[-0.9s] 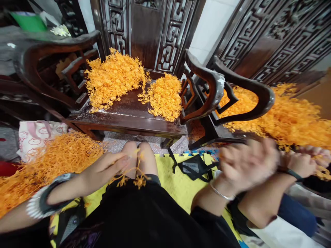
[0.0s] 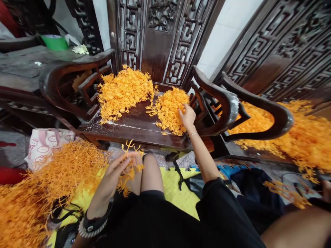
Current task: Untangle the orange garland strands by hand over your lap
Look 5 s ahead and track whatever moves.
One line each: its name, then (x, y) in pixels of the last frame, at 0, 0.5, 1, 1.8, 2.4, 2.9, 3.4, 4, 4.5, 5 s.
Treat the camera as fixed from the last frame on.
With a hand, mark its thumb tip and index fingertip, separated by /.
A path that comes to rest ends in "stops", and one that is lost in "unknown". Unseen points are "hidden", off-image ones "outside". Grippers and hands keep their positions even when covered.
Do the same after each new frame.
orange garland strand: (129, 167) (138, 167) (140, 208) (135, 193) (145, 198) (157, 218) (130, 213) (138, 194) (145, 202) (129, 175)
left hand: (130, 158)/(135, 153) (136, 160)/(142, 149) (137, 184)/(139, 186) (108, 173)/(108, 190) (139, 192)/(132, 208) (143, 207)/(134, 220) (117, 195)/(111, 210) (129, 195)/(122, 207) (143, 185)/(134, 200) (124, 170)/(121, 185)
right hand: (180, 110)/(181, 105) (138, 177)/(142, 170) (153, 181)/(158, 194) (167, 170)/(161, 170) (177, 152)/(174, 172) (262, 184)/(219, 192) unknown

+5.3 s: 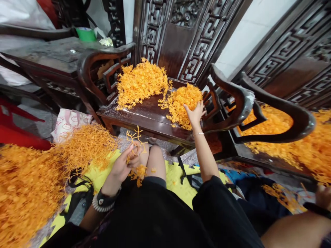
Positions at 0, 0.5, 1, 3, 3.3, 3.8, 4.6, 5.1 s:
orange garland strand: hidden hidden hidden (151, 165) (156, 150) (158, 160) (184, 171) (196, 183)
left hand: (136, 145)/(136, 149) (73, 135)/(77, 131) (48, 127)/(47, 122) (143, 166)/(146, 165) (147, 161)/(144, 171) (153, 171)/(150, 179) (144, 192)/(135, 202) (136, 196)/(131, 202)
right hand: (186, 104)/(195, 102) (165, 145)/(161, 150) (156, 162)/(152, 167) unknown

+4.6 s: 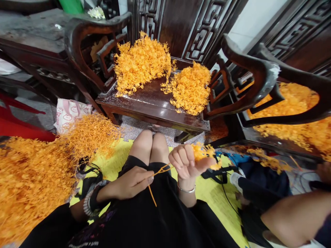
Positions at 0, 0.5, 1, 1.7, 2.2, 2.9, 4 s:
orange garland strand: (194, 157) (209, 170) (157, 146) (142, 148) (166, 150) (201, 141) (187, 145)
left hand: (152, 178)/(144, 187) (145, 182)/(141, 188) (164, 164)/(154, 126) (135, 131)/(140, 133) (68, 85)/(90, 95) (200, 97)/(202, 93) (176, 148)/(168, 160)
right hand: (215, 161)/(191, 164) (203, 175)/(192, 172) (147, 150)/(151, 138) (143, 155)/(148, 163) (167, 152)/(166, 160) (193, 141)/(192, 142) (187, 137)/(187, 128)

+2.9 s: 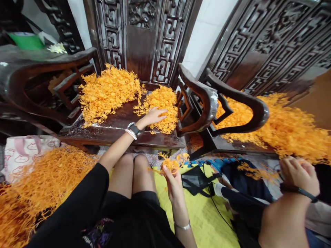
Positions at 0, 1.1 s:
orange garland strand: (172, 163) (155, 175)
left hand: (166, 117)/(168, 112) (142, 183)/(137, 198)
right hand: (164, 165)/(165, 164) (153, 167)/(154, 154)

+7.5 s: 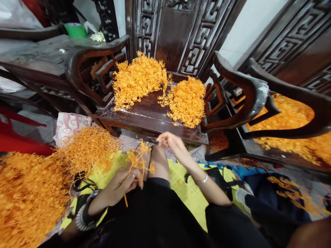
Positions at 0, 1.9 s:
orange garland strand: (138, 163) (168, 148)
left hand: (134, 173)/(137, 190) (144, 139)/(144, 140)
right hand: (171, 141)/(159, 141) (170, 141)/(168, 151)

